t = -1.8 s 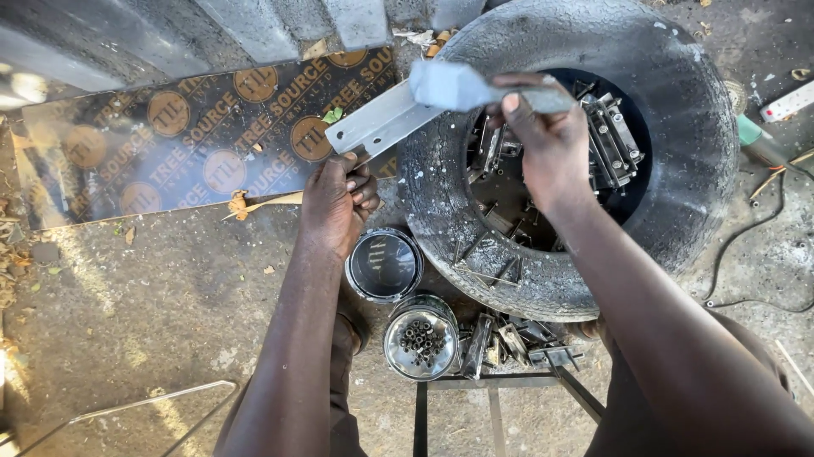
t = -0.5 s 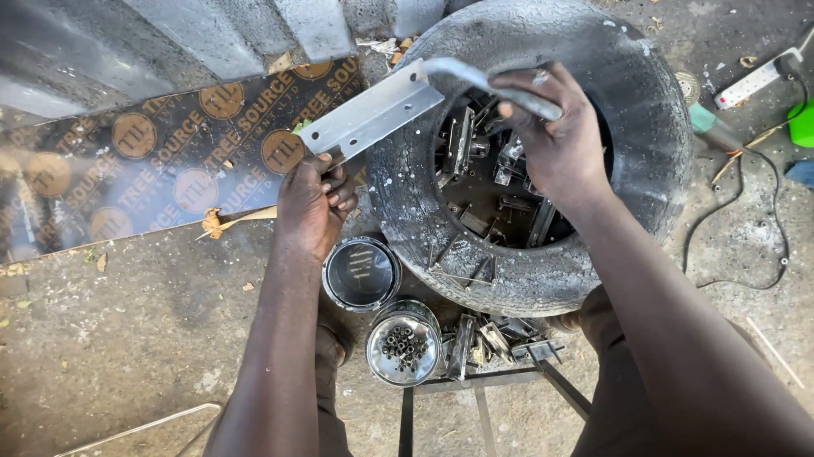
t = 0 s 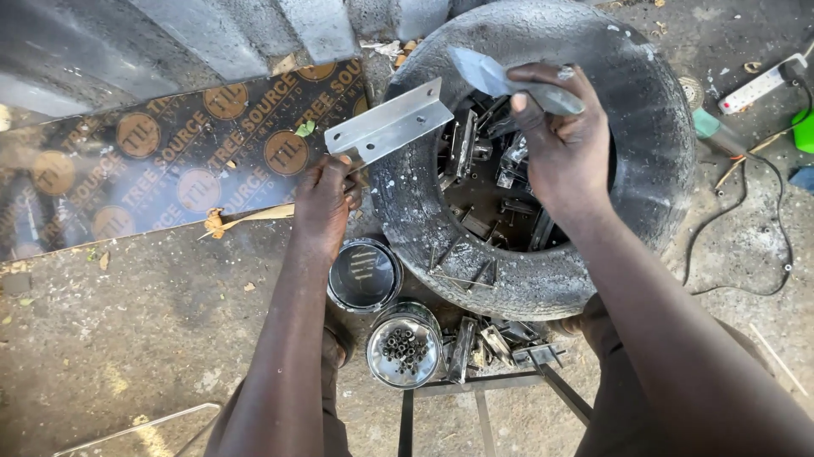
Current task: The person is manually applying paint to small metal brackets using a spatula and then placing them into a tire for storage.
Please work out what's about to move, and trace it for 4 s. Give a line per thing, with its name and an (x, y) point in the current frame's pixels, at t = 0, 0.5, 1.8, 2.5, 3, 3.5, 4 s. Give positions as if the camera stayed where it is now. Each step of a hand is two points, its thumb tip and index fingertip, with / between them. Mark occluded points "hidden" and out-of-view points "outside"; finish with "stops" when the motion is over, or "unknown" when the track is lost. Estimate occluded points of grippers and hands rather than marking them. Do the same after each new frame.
paintbrush coated in grey paint: (506, 81) (513, 89) (476, 122) (441, 146) (521, 97) (550, 88) (558, 70)
grey painted angle bracket: (388, 124) (407, 132) (413, 128) (414, 146) (448, 160) (440, 162) (412, 129)
left hand: (345, 163)/(355, 170) (365, 162)/(378, 156) (376, 160)/(388, 178) (393, 171)/(407, 179) (393, 187)/(393, 179) (374, 189)/(379, 176) (351, 160)/(349, 180)
right hand: (515, 94)/(513, 78) (535, 85)/(525, 81) (484, 136)/(474, 123) (442, 151)/(431, 141) (567, 70)/(555, 74) (584, 63)/(576, 70) (601, 49)/(593, 54)

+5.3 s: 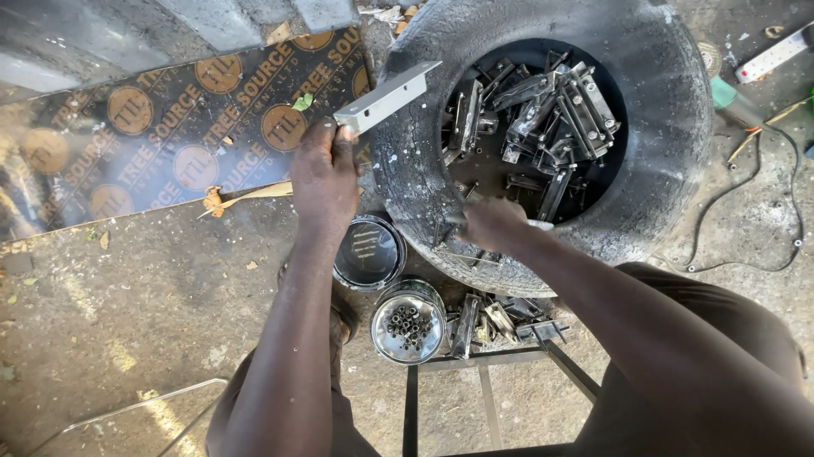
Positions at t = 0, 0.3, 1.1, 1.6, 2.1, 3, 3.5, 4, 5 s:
paintbrush coated in grey paint: (532, 225) (523, 243) (480, 204) (503, 222) (564, 227) (621, 143) (599, 141) (603, 133) (599, 132)
grey painted angle bracket: (387, 99) (386, 101) (376, 103) (378, 101) (384, 82) (482, 48) (483, 45) (485, 46) (493, 53)
two-pronged steel U-bolt: (473, 256) hidden hidden (437, 246) (472, 214) (611, 90) (589, 82) (590, 81) (579, 81)
left hand: (339, 131)/(353, 145) (340, 130)/(351, 142) (332, 135)/(343, 149) (334, 129)/(350, 142) (346, 117)/(359, 126) (453, 133)/(449, 140) (456, 134)/(450, 142) (457, 136)/(450, 144) (465, 136)/(459, 148)
right hand: (455, 233)/(466, 227) (466, 263)/(468, 259) (432, 218)/(425, 215) (443, 255)/(453, 245) (490, 225)/(487, 231) (594, 100)/(587, 115) (568, 92)/(555, 103) (566, 92)/(558, 99) (574, 92)/(568, 97)

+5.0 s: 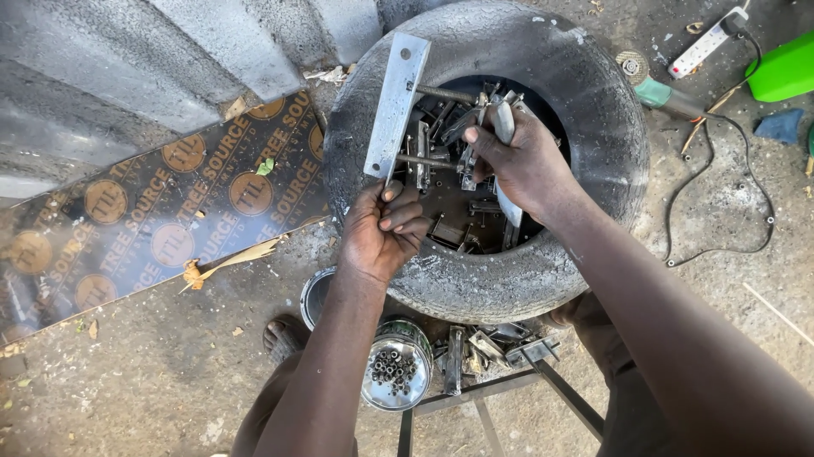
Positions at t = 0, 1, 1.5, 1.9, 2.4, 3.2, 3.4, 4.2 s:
paintbrush coated in grey paint: (506, 163) (498, 141) (493, 174) (511, 161) (520, 169) (437, 217) (400, 228) (335, 309)
grey painted angle bracket: (397, 107) (417, 108) (433, 114) (447, 118) (459, 140) (373, 209) (301, 240) (193, 289)
two-pronged steel U-bolt: (452, 131) (439, 126) (434, 121) (446, 125) (457, 143) (375, 216) (298, 243) (191, 291)
left hand: (389, 184)/(385, 196) (401, 180)/(402, 199) (412, 183)/(417, 202) (427, 186)/(433, 207) (404, 186)/(406, 210) (371, 260)/(343, 196) (321, 269)/(264, 239) (220, 299)/(155, 295)
right hand: (474, 131)/(472, 135) (463, 132)/(455, 127) (458, 139)/(451, 133) (462, 136)/(463, 139) (479, 147)/(481, 159) (391, 211)/(403, 219) (366, 199)/(374, 222) (332, 312)/(330, 304)

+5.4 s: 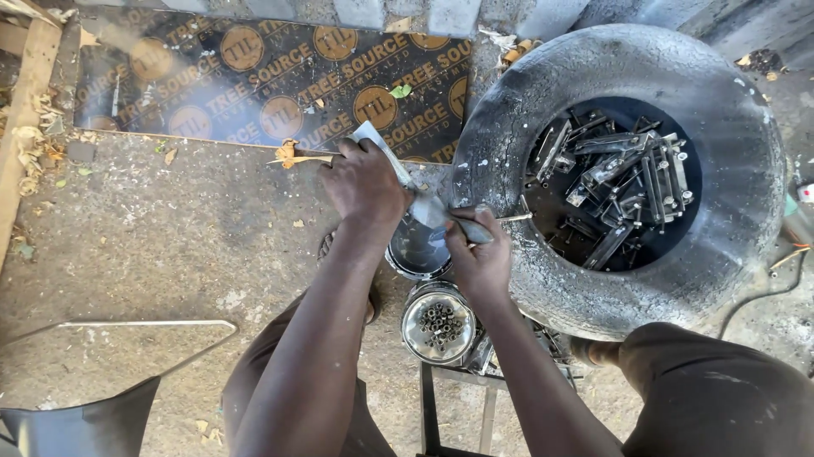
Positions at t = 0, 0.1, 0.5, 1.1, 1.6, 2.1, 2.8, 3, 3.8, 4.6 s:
paintbrush coated in grey paint: (448, 220) (456, 221) (469, 219) (507, 181) (516, 202) (520, 206) (494, 192) (473, 188) (509, 204) (554, 239)
grey painted angle bracket: (388, 157) (387, 157) (391, 157) (432, 111) (432, 105) (407, 138) (413, 141) (416, 137) (416, 134) (447, 174)
two-pronged steel U-bolt: hidden hidden hidden (426, 133) (425, 128) (400, 148) hidden hidden (410, 141) hidden
two-pronged steel U-bolt: (515, 216) (515, 216) (515, 216) (515, 216) (515, 216) (515, 216) (515, 216) (515, 216) (515, 216) (488, 223)
left hand: (388, 203)/(366, 153) (383, 202)/(364, 154) (398, 187)/(362, 146) (450, 171)/(399, 109) (450, 164)/(392, 99) (428, 173)/(378, 124) (414, 171)/(387, 128) (417, 174)/(396, 133) (442, 164)/(384, 117) (456, 178)/(402, 199)
right hand: (452, 226)/(452, 218) (462, 229)/(458, 220) (475, 229)/(469, 216) (542, 189)/(527, 196) (546, 206)/(533, 213) (530, 214)/(528, 210) (498, 201)/(497, 190) (476, 195)/(476, 183) (520, 206)/(512, 203) (505, 231)/(506, 215)

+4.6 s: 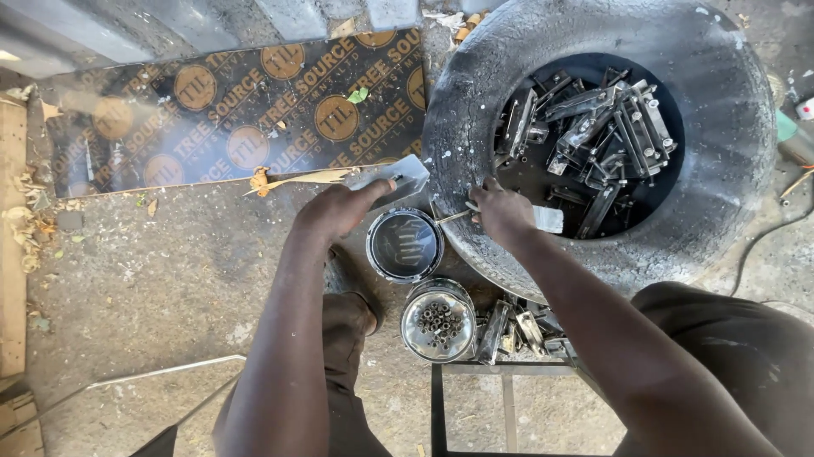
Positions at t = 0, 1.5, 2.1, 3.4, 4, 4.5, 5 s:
paintbrush coated in grey paint: (528, 216) (505, 207) (497, 179) (425, 181) (449, 168) (512, 266) (570, 355)
grey painted angle bracket: (392, 179) (417, 151) (438, 153) (378, 149) (379, 91) stops
two-pronged steel U-bolt: hidden (398, 177) (417, 185) hidden hidden (368, 90) (368, 90)
two-pronged steel U-bolt: (458, 213) (458, 148) (455, 153) (388, 144) (387, 115) (387, 87) (387, 87)
left hand: (396, 183)/(356, 212) (397, 134)/(425, 199) (430, 132)/(444, 198) (354, 160)/(339, 182) (383, 165)/(365, 178) (471, 181)/(441, 182) (490, 179)/(462, 186)
right hand: (477, 218)/(475, 201) (470, 180)/(460, 170) (470, 180)/(467, 166) (378, 155)/(404, 161) (411, 133)/(407, 140) (482, 344)/(505, 332) (530, 329)/(532, 336)

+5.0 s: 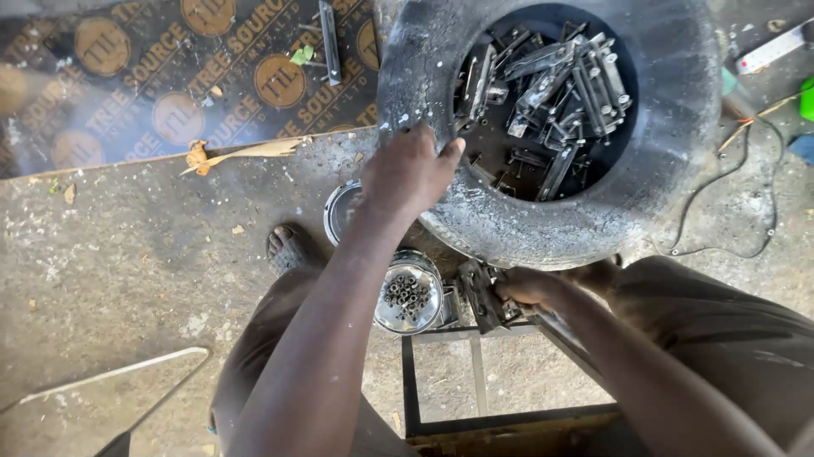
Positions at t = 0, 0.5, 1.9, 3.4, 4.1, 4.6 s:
paintbrush coated in grey paint: (541, 317) (557, 204) (541, 139) (530, 239) (537, 170) (476, 169)
unpainted steel angle bracket: (481, 296) (482, 163) (505, 115) (374, 81) (463, 143) (373, 84)
dark steel U-bolt: (499, 298) (511, 158) (538, 108) (481, 206) (506, 231) (506, 231)
left hand: (460, 147)/(430, 155) (426, 85)/(445, 133) (492, 128)/(479, 130) (366, 90)/(372, 90) (456, 140)/(460, 136) (362, 105)/(359, 107)
right hand: (502, 296)/(503, 303) (512, 175)/(516, 177) (481, 142)/(502, 138) (481, 238)/(475, 229) (491, 105)/(504, 113) (473, 71)/(450, 96)

